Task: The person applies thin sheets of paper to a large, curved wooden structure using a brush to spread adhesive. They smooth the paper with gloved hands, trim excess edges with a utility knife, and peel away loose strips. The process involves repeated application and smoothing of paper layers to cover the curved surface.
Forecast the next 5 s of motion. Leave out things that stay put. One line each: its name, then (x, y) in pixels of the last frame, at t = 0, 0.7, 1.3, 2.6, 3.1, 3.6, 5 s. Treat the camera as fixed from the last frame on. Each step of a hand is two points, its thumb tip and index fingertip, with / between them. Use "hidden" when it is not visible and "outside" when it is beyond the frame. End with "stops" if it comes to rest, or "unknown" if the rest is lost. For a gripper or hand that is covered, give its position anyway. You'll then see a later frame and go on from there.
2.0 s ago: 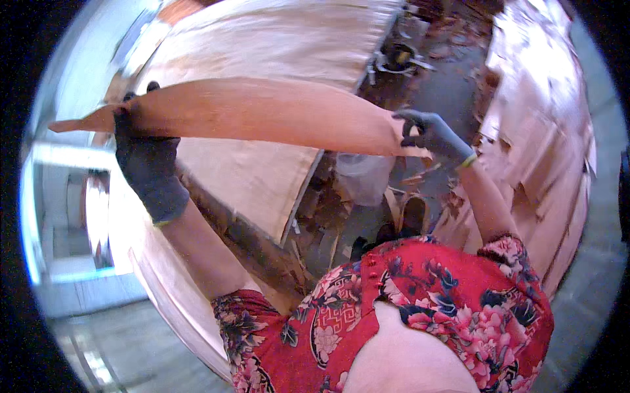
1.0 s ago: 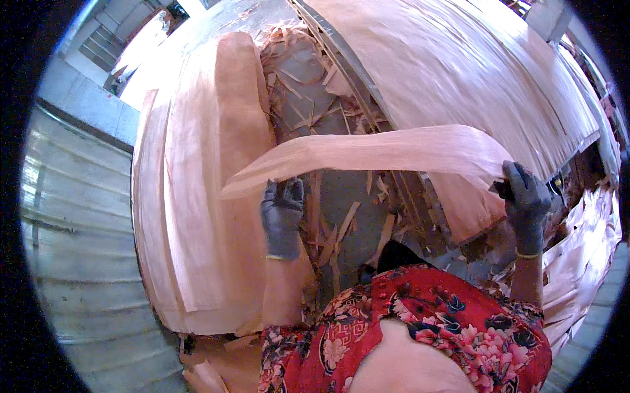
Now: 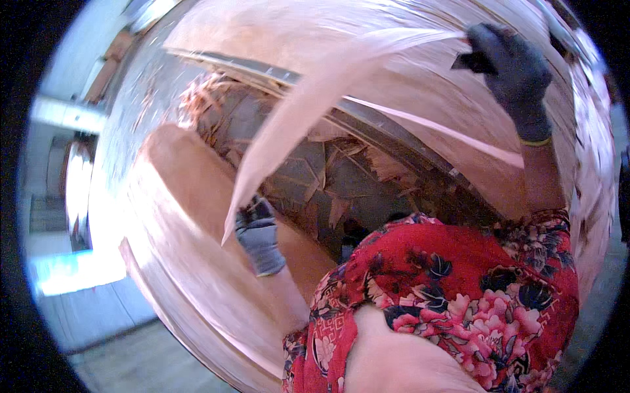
long wood veneer strip: (330, 81) (411, 202) (437, 160) (407, 141) (389, 151) (394, 145) (436, 170)
black utility knife: (472, 62) (440, 244) (477, 226) hidden hidden hidden (471, 220)
left hand: (235, 211)/(239, 199) (224, 141)/(217, 126) (288, 75)/(298, 67) (283, 111)/(292, 112) (288, 107)/(289, 112) (293, 110)/(295, 114) (277, 112)/(282, 115)
right hand: (479, 51)/(473, 30) (435, 250)/(457, 237) (501, 213)/(496, 217) (490, 205)/(483, 205) (489, 224)/(485, 230) (487, 227)/(482, 228) (475, 216)/(469, 221)

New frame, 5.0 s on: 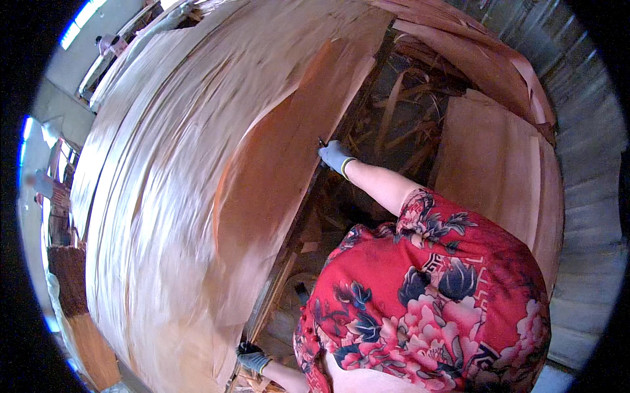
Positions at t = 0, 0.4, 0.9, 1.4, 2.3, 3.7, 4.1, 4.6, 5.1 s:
long wood veneer strip: (276, 192) (272, 192) (274, 195) (248, 252) (248, 252) (347, 338) (357, 341) (360, 338) (350, 344)
black utility knife: (324, 152) (319, 142) (327, 149) (327, 146) (326, 143) (293, 387) (296, 390) (300, 384) (308, 360)
left hand: (233, 344)/(236, 340) (244, 343)/(246, 337) (245, 347)/(245, 340) (233, 351)/(235, 351) (224, 339)/(218, 355) (317, 374)/(303, 390) (325, 372)/(307, 390) (326, 373)/(308, 390) (321, 380)/outside
right hand: (320, 149)/(325, 154) (317, 141)/(322, 144) (319, 148)/(325, 152) (316, 144)/(318, 143) (320, 137)/(328, 142) (296, 386)/(291, 380) (296, 386)/(292, 383) (303, 377)/(300, 376) (324, 348)/(321, 347)

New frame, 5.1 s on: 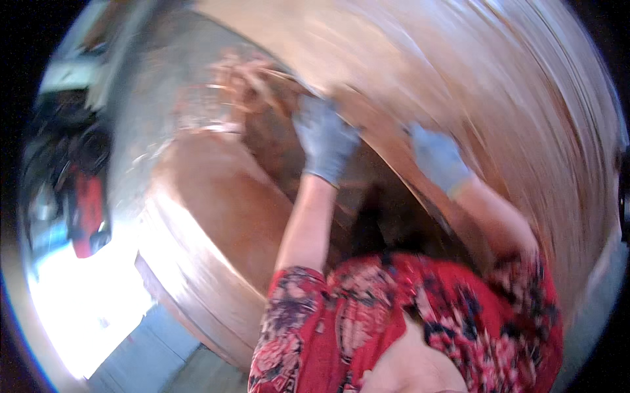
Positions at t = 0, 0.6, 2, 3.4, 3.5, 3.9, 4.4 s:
long wood veneer strip: (418, 177) (426, 178) (444, 230) (434, 217) (436, 215) (453, 231) (450, 225)
black utility knife: (386, 127) (422, 150) hidden (413, 173) (412, 167) (472, 219) (448, 207)
left hand: (362, 133)/(335, 109) (382, 146)/(356, 119) (352, 136)/(334, 110) (333, 114)/(326, 87) (322, 111)/(312, 85) (334, 116)/(323, 88) (398, 173)/(383, 142)
right hand: (419, 149)/(420, 146) (433, 161)/(433, 152) (429, 182)/(431, 173) (396, 160)/(398, 153) (392, 163)/(392, 154) (451, 205)/(453, 200) (431, 198)/(435, 195)

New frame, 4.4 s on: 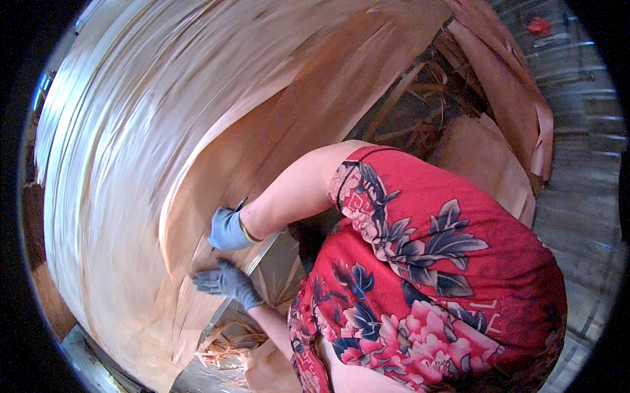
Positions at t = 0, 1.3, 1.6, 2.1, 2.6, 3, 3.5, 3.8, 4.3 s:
long wood veneer strip: (281, 147) (255, 221) (236, 239) (225, 206) (236, 194) stops
black utility knife: (236, 210) (388, 121) (231, 156) (230, 123) (497, 113) (486, 209) (480, 220) (480, 271) (496, 290)
narrow veneer offcut: (236, 123) (236, 123) (236, 123) (180, 217) (472, 114) (501, 188) (499, 198) (506, 254) (497, 273)
left hand: (215, 258)/(194, 274) (184, 333)/(173, 332) (192, 326)/(175, 331) (177, 296)/(160, 311) (178, 295)/(159, 307) (162, 315)/(148, 338) (255, 208)/(199, 214) (281, 130)/(226, 106) (310, 87)/(278, 56)
right hand: (229, 233)/(226, 230) (388, 128)/(387, 124) (239, 195)/(196, 171) (227, 150)/(210, 136) (471, 55)/(459, 56) (496, 195)/(488, 199) (498, 204)/(494, 210) (506, 257)/(501, 263) (523, 265)/(519, 266)

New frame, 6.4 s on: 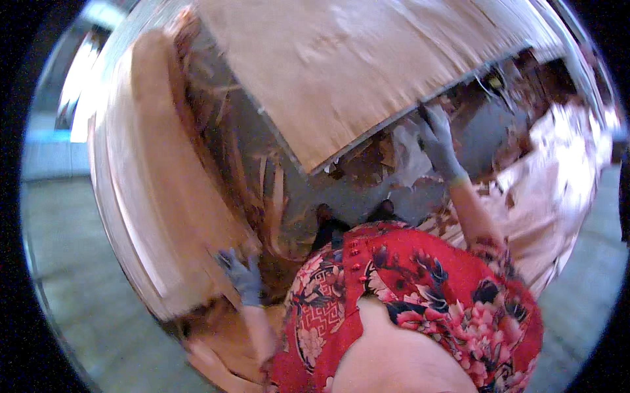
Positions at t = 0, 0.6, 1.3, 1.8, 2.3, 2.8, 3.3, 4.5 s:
black utility knife: (421, 123) (342, 75) (303, 85) stops
white paper tape strip: hidden hidden hidden hidden (451, 88) (452, 131) (432, 118) (447, 87)
left hand: (248, 260)/(228, 253) (270, 254)/(251, 244) (320, 258)/(299, 243) (296, 267)/(272, 259) (418, 148)/(398, 99) (414, 140)/(406, 142) (385, 137)/(382, 137) (433, 69)/(434, 79)
right hand: (420, 115)/(422, 97) (366, 72)/(367, 65) (422, 120)/(426, 112) (365, 146)/(365, 140) (477, 63)/(456, 58) (481, 119)/(477, 101) (459, 119)/(455, 121) (461, 95)/(458, 104)

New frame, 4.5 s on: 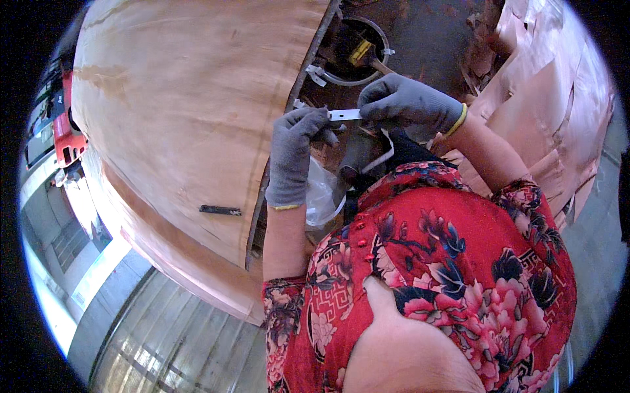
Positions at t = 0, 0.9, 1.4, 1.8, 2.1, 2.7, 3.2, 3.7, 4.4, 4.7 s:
white paper tape strip: (346, 115) (364, 51) (318, 52) (328, 49) (342, 42) (307, 148) (281, 246) (216, 269) (234, 251) (258, 221)
brush with yellow band and wooden handle: (368, 59) (368, 59) (329, 122) (348, 137) (325, 130) (366, 114) (339, 54) (339, 54) hidden hidden
left hand: (322, 111)/(332, 114) (320, 115)/(330, 122) (313, 117)/(325, 124) (323, 124)/(321, 124) (323, 120)/(323, 125) (322, 290)/(321, 295) (276, 254)/(277, 251) (218, 272)/(224, 272) (234, 319)/(238, 320) (264, 260)/(268, 253)
right hand: (364, 115)/(367, 122) (428, 29)/(415, 3) (366, 144)/(345, 125) (382, 158)/(375, 132) (351, 136)/(342, 124) (392, 121)/(378, 97) (266, 238)/(236, 218) (211, 273)/(217, 267) (180, 131)/(181, 127) (260, 248)/(239, 240)

